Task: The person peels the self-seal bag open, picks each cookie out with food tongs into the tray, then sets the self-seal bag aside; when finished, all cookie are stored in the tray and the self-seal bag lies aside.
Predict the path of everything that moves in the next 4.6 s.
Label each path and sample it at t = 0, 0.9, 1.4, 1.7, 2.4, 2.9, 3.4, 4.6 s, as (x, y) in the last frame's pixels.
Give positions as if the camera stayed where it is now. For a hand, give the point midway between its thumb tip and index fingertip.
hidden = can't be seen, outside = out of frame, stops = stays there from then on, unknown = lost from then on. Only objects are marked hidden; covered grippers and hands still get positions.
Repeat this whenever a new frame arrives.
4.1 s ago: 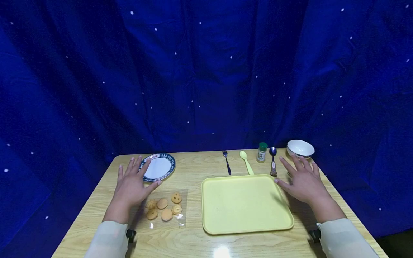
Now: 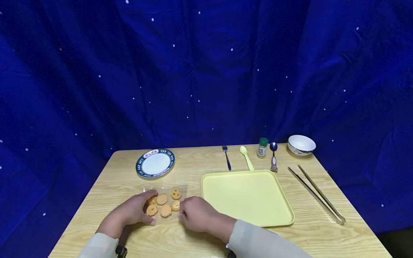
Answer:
right hand: (186, 212) (189, 209) (186, 208) (189, 205) (194, 202) (192, 203) (187, 197) (194, 191)

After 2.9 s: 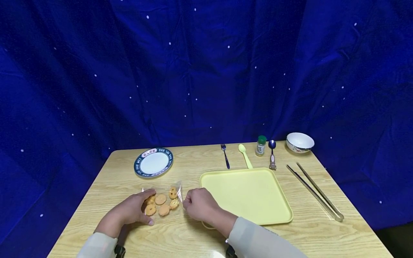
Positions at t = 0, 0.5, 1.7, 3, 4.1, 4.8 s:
right hand: (190, 202) (186, 196) (193, 190) (189, 189) (191, 186) (196, 183)

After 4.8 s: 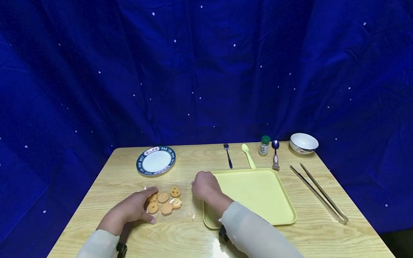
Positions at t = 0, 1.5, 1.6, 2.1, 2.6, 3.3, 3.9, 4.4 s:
right hand: (199, 183) (195, 204) (194, 204) (195, 203) (195, 203) (195, 200) (250, 178) (310, 185)

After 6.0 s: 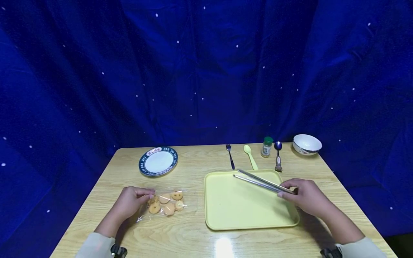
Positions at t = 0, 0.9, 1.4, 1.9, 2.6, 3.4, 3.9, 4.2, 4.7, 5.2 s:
metal food tongs: (268, 184) (210, 196) (203, 195) (204, 194) (232, 192) (246, 187) (244, 186) (232, 192) (211, 201) (204, 201)
smiley-face cookie: (177, 195) (177, 195) (176, 194) (176, 193) (202, 187) (217, 182) stops
right hand: (277, 188) (221, 196) (213, 195) (214, 195) (243, 193) (256, 189) (254, 188) (244, 192) (224, 198) (217, 199)

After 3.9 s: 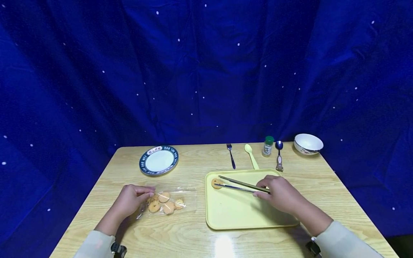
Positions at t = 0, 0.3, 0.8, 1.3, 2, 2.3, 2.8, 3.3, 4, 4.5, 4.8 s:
metal food tongs: (245, 186) (233, 192) (212, 201) (205, 201) (214, 198) (231, 194) (262, 187) (263, 187) (265, 187) (240, 193) (217, 200)
pale patterned cookie: (179, 204) (179, 204) (179, 204) (178, 202) (186, 199) (202, 192) (233, 182) stops
right hand: (255, 188) (244, 192) (225, 198) (218, 198) (227, 197) (244, 194) (273, 189) (274, 189) (275, 190) (252, 193) (230, 198)

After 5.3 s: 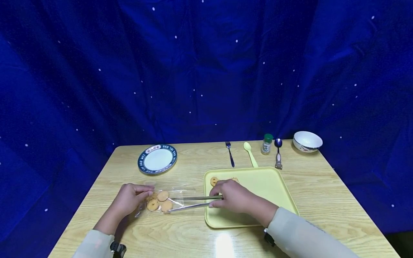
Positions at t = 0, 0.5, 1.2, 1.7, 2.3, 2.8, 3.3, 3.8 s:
metal food tongs: (197, 201) (195, 203) (221, 196) (267, 189) (290, 189) (289, 188) (258, 189) (212, 194)
scalloped round cookie: (166, 206) (167, 206) (191, 193) (234, 180) (258, 178) stops
right hand: (212, 199) (210, 199) (235, 195) (278, 191) (300, 193) (299, 193) (269, 191) (224, 193)

